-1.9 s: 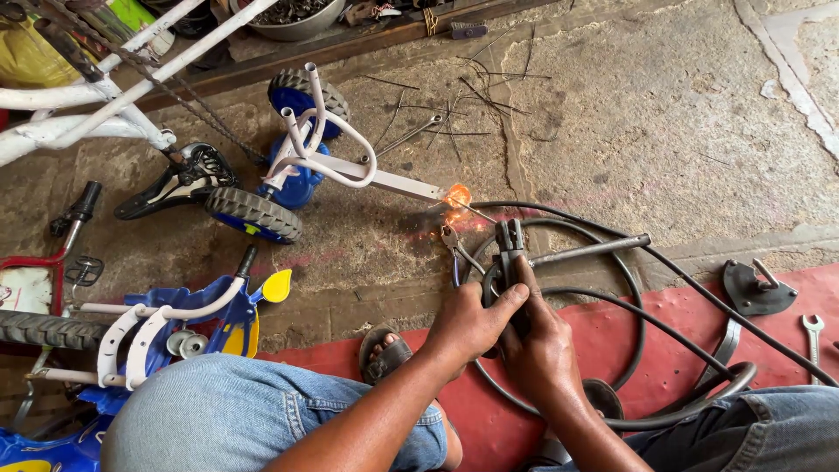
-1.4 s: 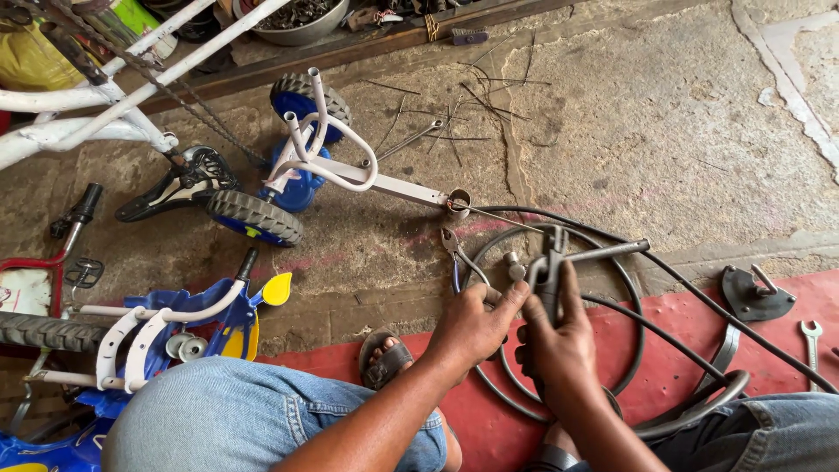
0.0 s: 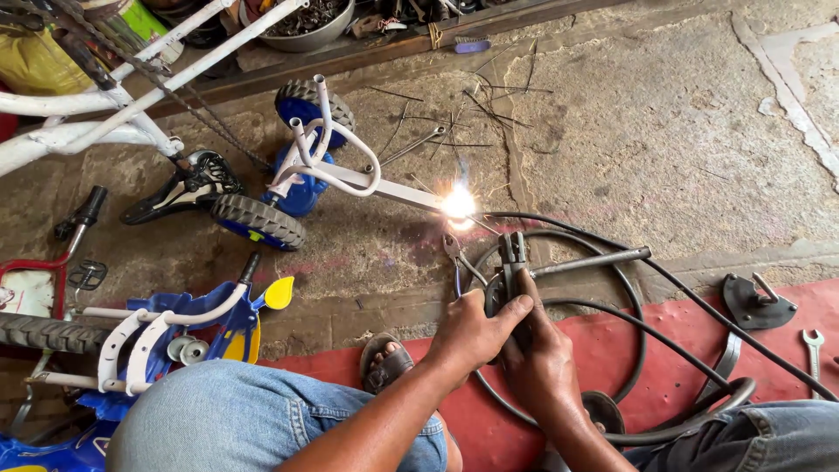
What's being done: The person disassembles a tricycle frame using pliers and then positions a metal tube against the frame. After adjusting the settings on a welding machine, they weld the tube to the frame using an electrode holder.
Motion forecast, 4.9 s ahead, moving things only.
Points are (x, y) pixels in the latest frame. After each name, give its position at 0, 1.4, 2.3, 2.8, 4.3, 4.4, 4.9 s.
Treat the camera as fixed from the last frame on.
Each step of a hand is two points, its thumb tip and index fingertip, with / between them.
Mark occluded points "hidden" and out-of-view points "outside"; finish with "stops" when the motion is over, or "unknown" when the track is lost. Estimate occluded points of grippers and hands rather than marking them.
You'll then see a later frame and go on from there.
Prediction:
black welding electrode holder: (515, 285) (548, 282) (519, 282) (518, 283) (517, 278) (550, 280) (562, 291)
left hand: (529, 301)/(501, 298) (522, 282)/(495, 326) (522, 305)/(505, 314) (521, 307)/(502, 319) (507, 280)/(495, 327) (516, 284)/(499, 326) (515, 278)/(487, 337)
right hand: (503, 329)/(525, 271) (538, 306)/(559, 272) (507, 332)/(531, 269) (511, 330)/(530, 271) (497, 317)/(519, 272) (521, 306)/(550, 267) (545, 294)/(567, 263)

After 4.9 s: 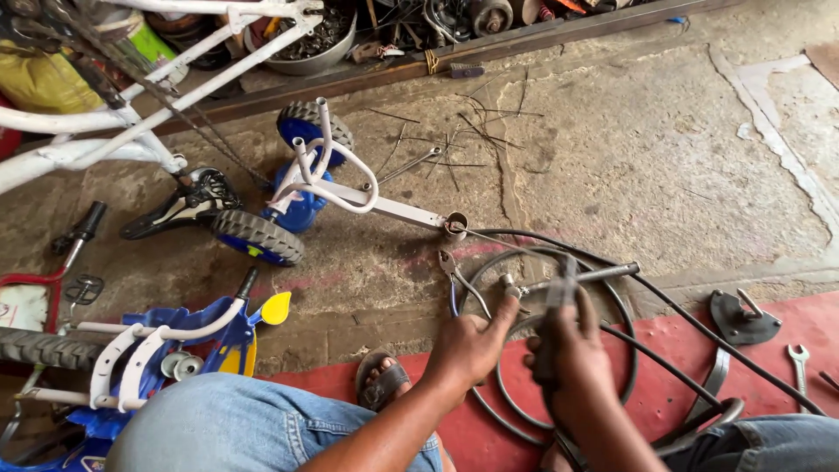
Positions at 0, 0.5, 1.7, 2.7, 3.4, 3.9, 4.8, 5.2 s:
black welding electrode holder: (557, 312) (522, 296) (513, 302) (515, 301) (511, 303) (531, 302) (540, 301) (521, 292)
left hand: (512, 299)/(486, 357) (520, 310)/(503, 337) (513, 322)/(494, 337) (513, 322)/(495, 334) (512, 324)/(493, 337) (516, 320)/(496, 339) (513, 298)/(490, 347) (506, 289)/(499, 344)
right hand: (541, 314)/(561, 285) (515, 340)/(531, 290) (501, 352)/(521, 292) (502, 352)/(522, 291) (500, 353)/(519, 292) (507, 339)/(538, 289) (511, 336)/(538, 293) (505, 341)/(518, 284)

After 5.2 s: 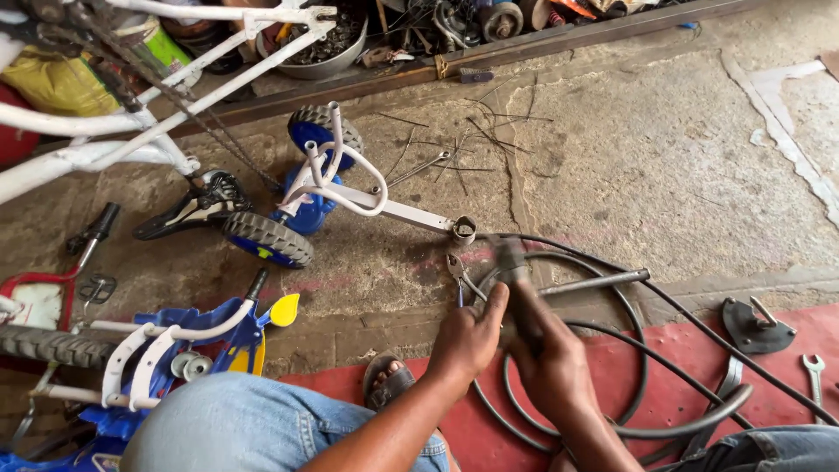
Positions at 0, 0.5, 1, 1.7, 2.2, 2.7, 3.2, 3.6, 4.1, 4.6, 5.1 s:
left hand: (503, 288)/(496, 343) (505, 313)/(487, 339) stops

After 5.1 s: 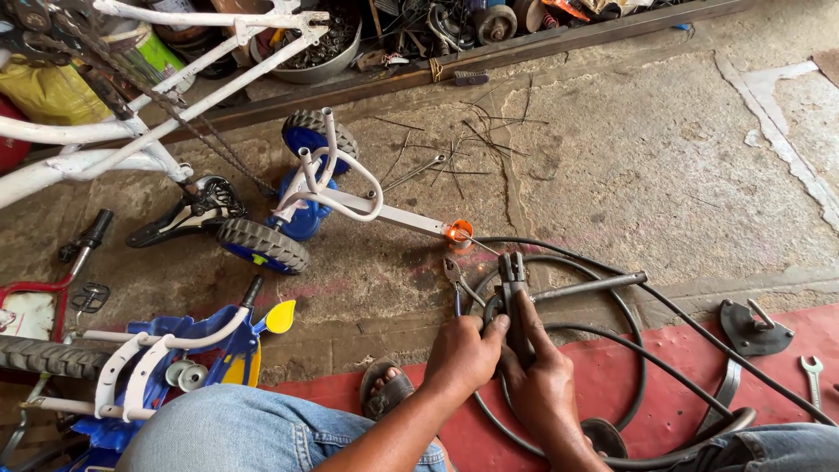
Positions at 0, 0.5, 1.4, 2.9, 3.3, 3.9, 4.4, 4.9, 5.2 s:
black welding electrode holder: (514, 303) (514, 303) (512, 302) (554, 300) (524, 304) (514, 305) stops
left hand: (505, 318)/(487, 345) (504, 316)/(488, 344) (504, 316)/(487, 345) (523, 310)/(501, 351) (518, 321)/(499, 330) (507, 322)/(489, 331) stops
right hand: (499, 344)/(524, 294) (497, 344)/(523, 294) (497, 344)/(523, 292) (549, 326)/(571, 291) (512, 350)/(536, 290) (502, 351)/(526, 290) stops

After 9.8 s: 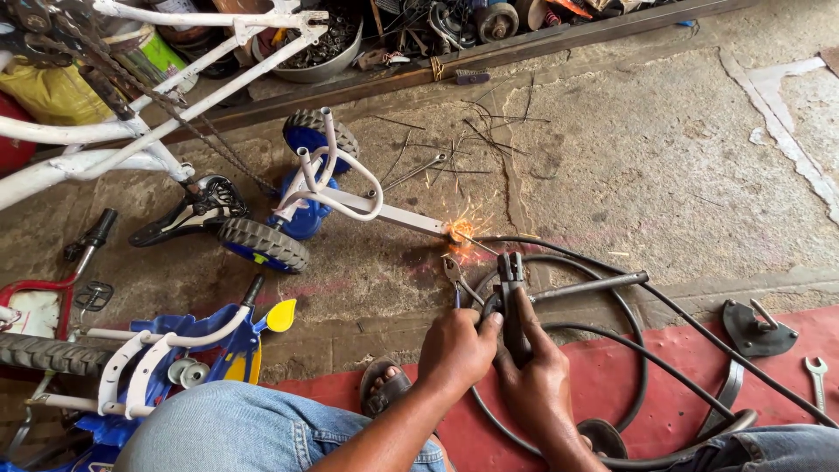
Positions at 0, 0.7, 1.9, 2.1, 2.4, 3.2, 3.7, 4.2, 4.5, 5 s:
black welding electrode holder: (513, 302) (515, 302) (529, 296) (494, 289) (574, 276) (590, 305) (578, 313) (521, 285) (524, 295) (519, 304)
left hand: (498, 315)/(481, 334) (502, 315)/(484, 334) (529, 329)/(495, 344) (510, 357)/(474, 357) (535, 368)/(495, 345) (504, 327)/(472, 313) (506, 343)/(474, 318) (512, 314)/(492, 311) (500, 319)/(492, 318) (517, 323)/(489, 303)
right hand: (494, 343)/(523, 288) (499, 344)/(526, 291) (521, 323)/(546, 282) (491, 322)/(499, 265) (572, 267)/(583, 243) (581, 296)/(588, 278) (569, 311)/(575, 292) (518, 331)/(536, 272) (496, 347)/(535, 287) (495, 342)/(536, 294)

